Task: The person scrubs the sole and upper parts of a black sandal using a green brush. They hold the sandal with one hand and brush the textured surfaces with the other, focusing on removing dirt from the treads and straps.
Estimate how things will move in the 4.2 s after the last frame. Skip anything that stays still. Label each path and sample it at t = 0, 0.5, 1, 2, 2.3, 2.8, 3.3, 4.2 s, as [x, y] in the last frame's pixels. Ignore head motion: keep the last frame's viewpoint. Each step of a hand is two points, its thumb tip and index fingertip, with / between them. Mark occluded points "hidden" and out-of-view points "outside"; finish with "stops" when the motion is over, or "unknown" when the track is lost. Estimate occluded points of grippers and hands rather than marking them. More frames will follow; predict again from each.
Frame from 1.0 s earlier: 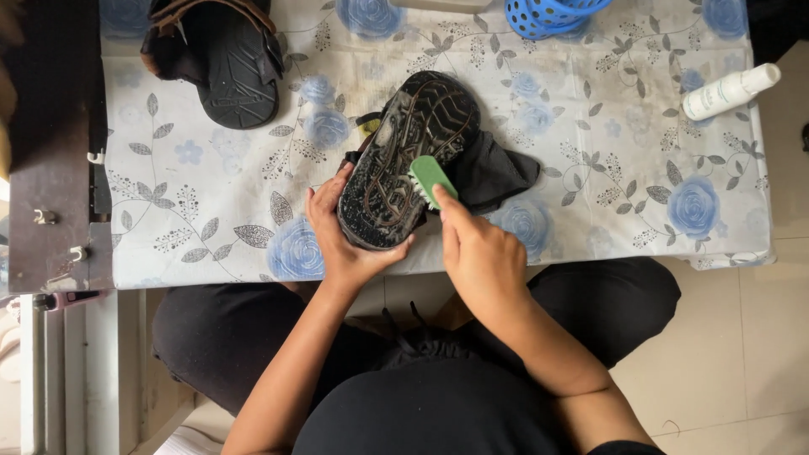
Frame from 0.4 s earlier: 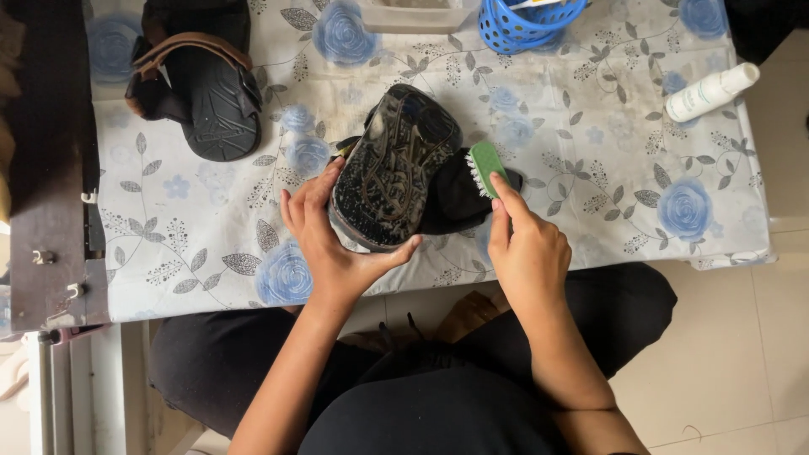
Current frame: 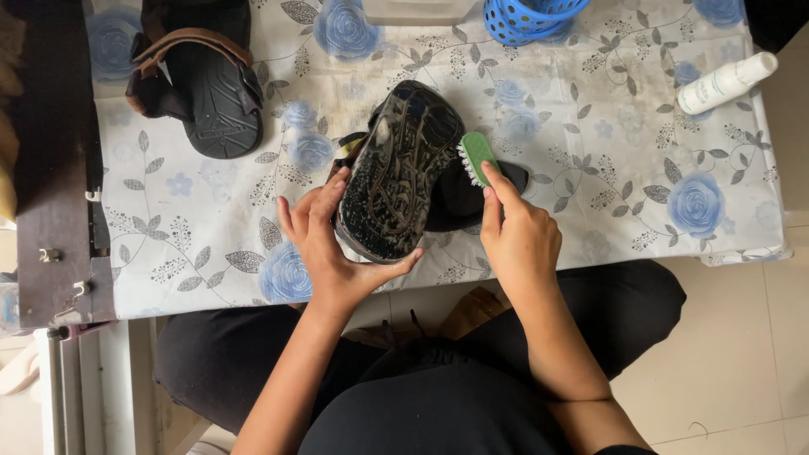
black sandal with soapy treaded sole: [398, 169] [397, 174] [376, 178] stops
green scrub brush: [479, 159] [485, 157] [386, 144] [328, 233] [341, 191] [346, 231] [343, 238] [393, 226]
left hand: [426, 245]/[345, 182] [405, 256]/[340, 202] [389, 255]/[316, 208] stops
right hand: [492, 195]/[485, 166] [498, 194]/[492, 165] [395, 194]/[379, 169] [361, 255]/[342, 240] [364, 223]/[346, 202] [374, 255]/[354, 232] [372, 266]/[352, 243] [412, 259]/[392, 238]

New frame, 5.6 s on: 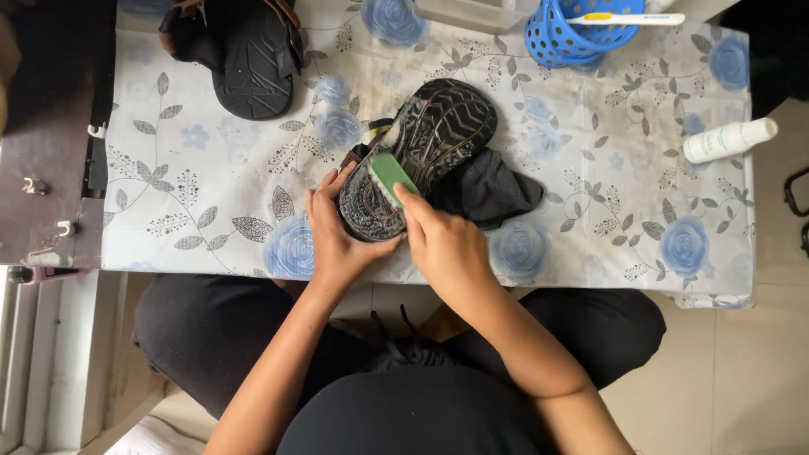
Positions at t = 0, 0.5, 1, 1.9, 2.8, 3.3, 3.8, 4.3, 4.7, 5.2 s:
green scrub brush: [392, 179] [405, 213] [381, 234] [359, 218] [392, 231] [416, 207] [415, 175] [434, 114] [432, 124] [424, 127]
right hand: [411, 223]/[397, 195] [416, 246]/[401, 214] [402, 261]/[385, 241] [380, 247]/[364, 220] [418, 255]/[406, 231] [436, 234]/[424, 214] [424, 213]/[414, 189] [436, 154]/[429, 129] [441, 157]/[433, 138] [434, 168]/[424, 144]

